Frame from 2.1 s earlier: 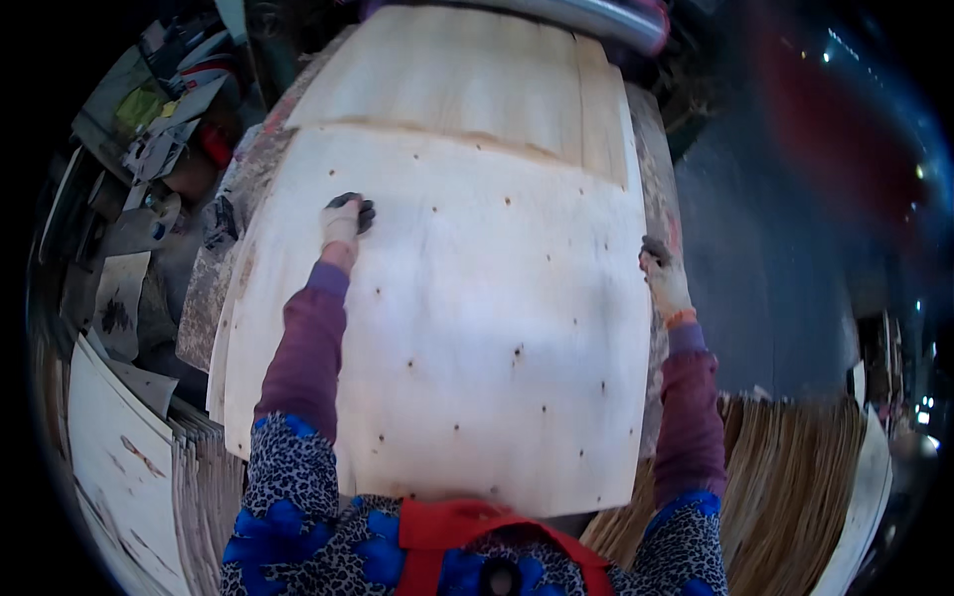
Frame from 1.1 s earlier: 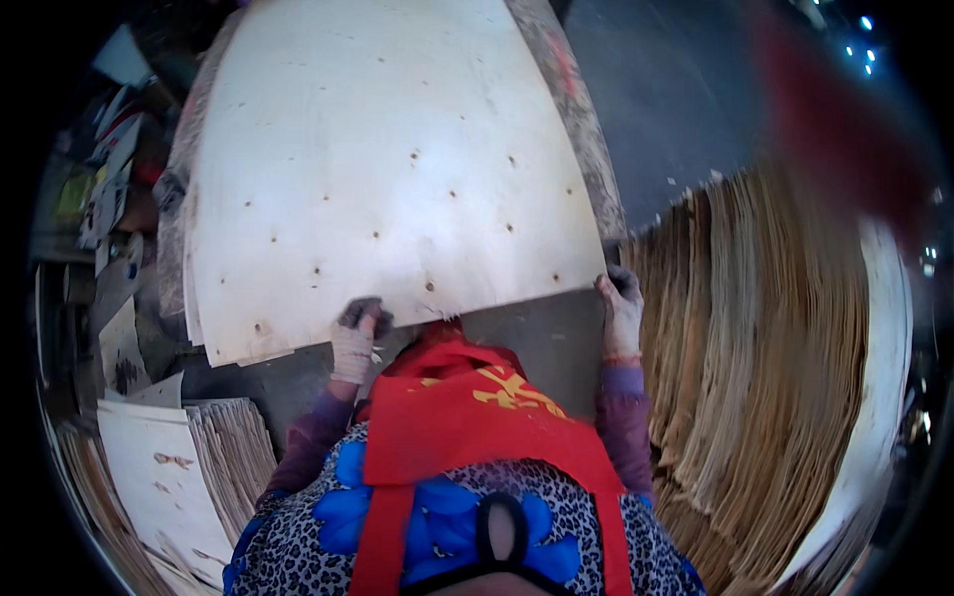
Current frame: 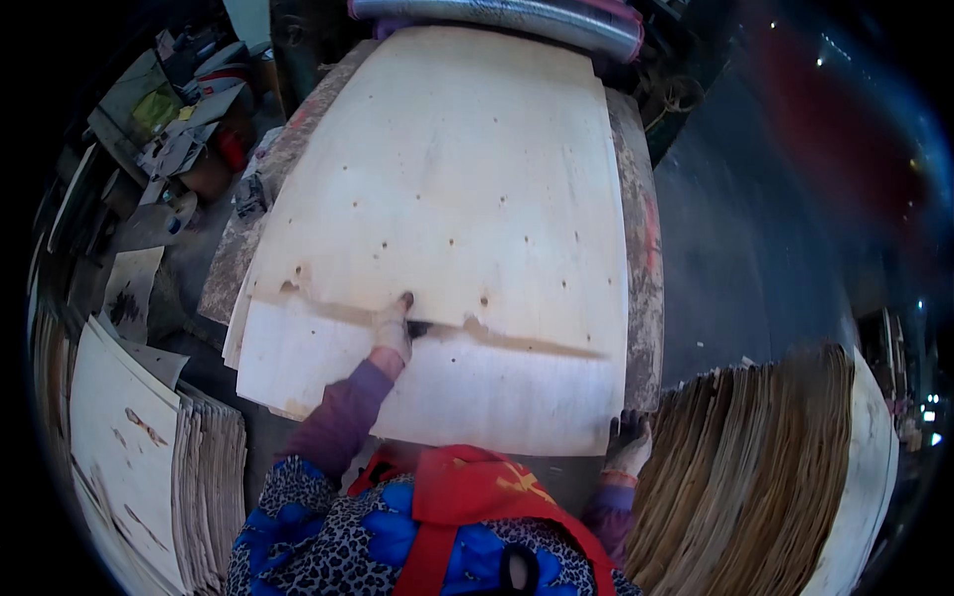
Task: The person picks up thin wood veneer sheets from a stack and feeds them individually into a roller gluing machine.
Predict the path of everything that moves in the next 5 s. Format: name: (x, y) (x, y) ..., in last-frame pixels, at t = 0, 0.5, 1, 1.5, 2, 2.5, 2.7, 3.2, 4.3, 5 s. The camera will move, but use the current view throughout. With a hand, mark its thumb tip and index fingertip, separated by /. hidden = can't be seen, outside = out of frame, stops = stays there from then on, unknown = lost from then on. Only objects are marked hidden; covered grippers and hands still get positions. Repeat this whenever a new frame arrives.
pale veneer sheet with many dark knots: (459, 167) (472, 149) (436, 86) hidden hidden hidden hidden hidden hidden hidden
pale veneer sheet with small knots: (455, 384) (455, 384) (455, 384) (454, 237) (448, 216) (459, 223) (457, 232) (455, 226) (493, 261) (519, 292)
left hand: (409, 291)/(414, 292) (463, 177)/(470, 178) (437, 364)/(446, 369) (414, 409)/(441, 409) (424, 381)/(434, 385) (416, 420)/(433, 421) (418, 421)/(442, 427) (413, 392)/(413, 393) (451, 379)/(459, 388) unknown
right hand: (650, 424)/(642, 411) (629, 454)/(642, 444) (625, 457)/(632, 448) (663, 433)/(649, 425) (637, 432)/(628, 431) (636, 458)/(628, 454) (633, 481)/(627, 470) (623, 514)/(617, 506) outside unknown

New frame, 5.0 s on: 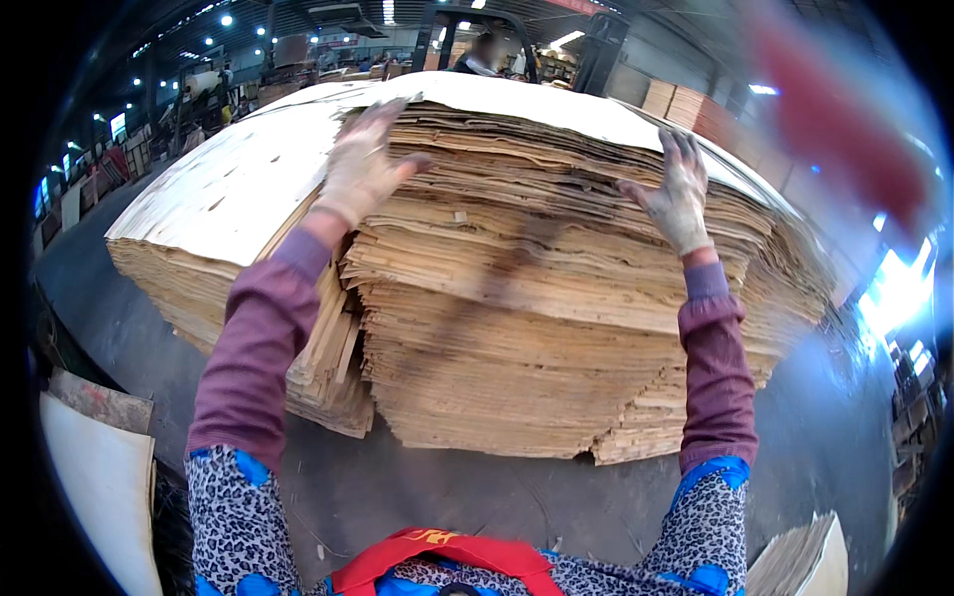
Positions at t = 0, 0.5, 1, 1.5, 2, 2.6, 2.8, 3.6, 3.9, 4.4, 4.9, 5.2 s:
bundle of dark-streaked veneer sheets: (544, 104) (545, 99) (520, 94) (523, 110) (446, 308) (451, 301) (509, 263) (459, 258) (362, 302) (152, 529) hidden (80, 433)
left hand: (424, 156)/(404, 99) (504, 106)/(506, 61) (457, 97)/(476, 85) (463, 132)/(468, 130) (368, 465)/(372, 435) (395, 530)/(396, 505) (337, 478)/(294, 427) (298, 405)/(300, 387) (291, 462)/(297, 438) outside/(198, 581) unknown
right hand: (624, 185)/(665, 132) (615, 132)/(630, 84) (596, 121)/(590, 120) (610, 166)/(601, 159) (631, 523)/(728, 522) (685, 501)/(673, 486) (654, 479)/(644, 472) unknown

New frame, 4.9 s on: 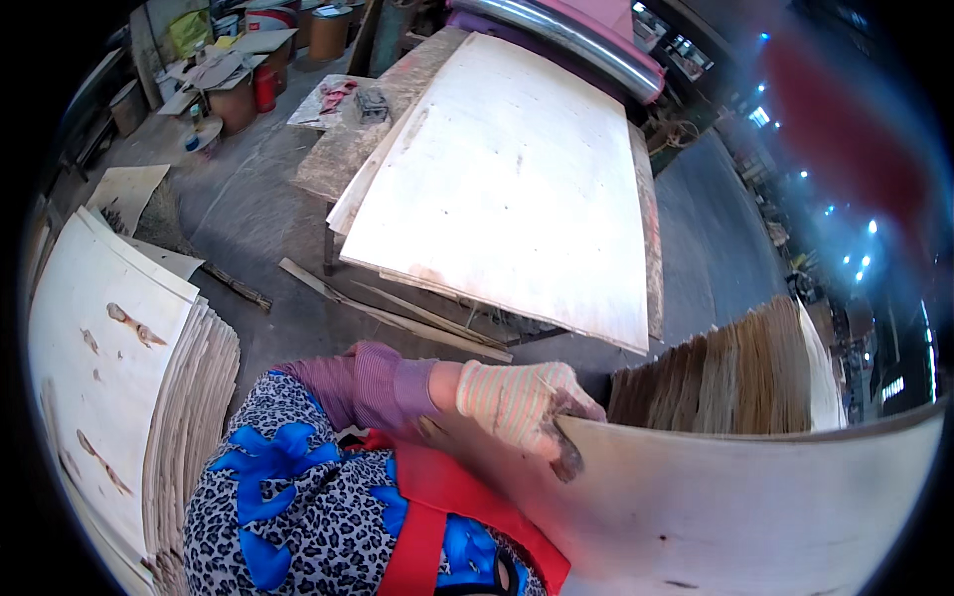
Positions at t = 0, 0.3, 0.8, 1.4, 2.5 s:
bundle of dark-streaked veneer sheets: (738, 514) (735, 397) (638, 224) (506, 193) (524, 195)
left hand: (569, 465)/(591, 449) (520, 336)/(541, 319) (432, 194)/(442, 184) (377, 211)/(366, 207) (392, 138)/(369, 137)

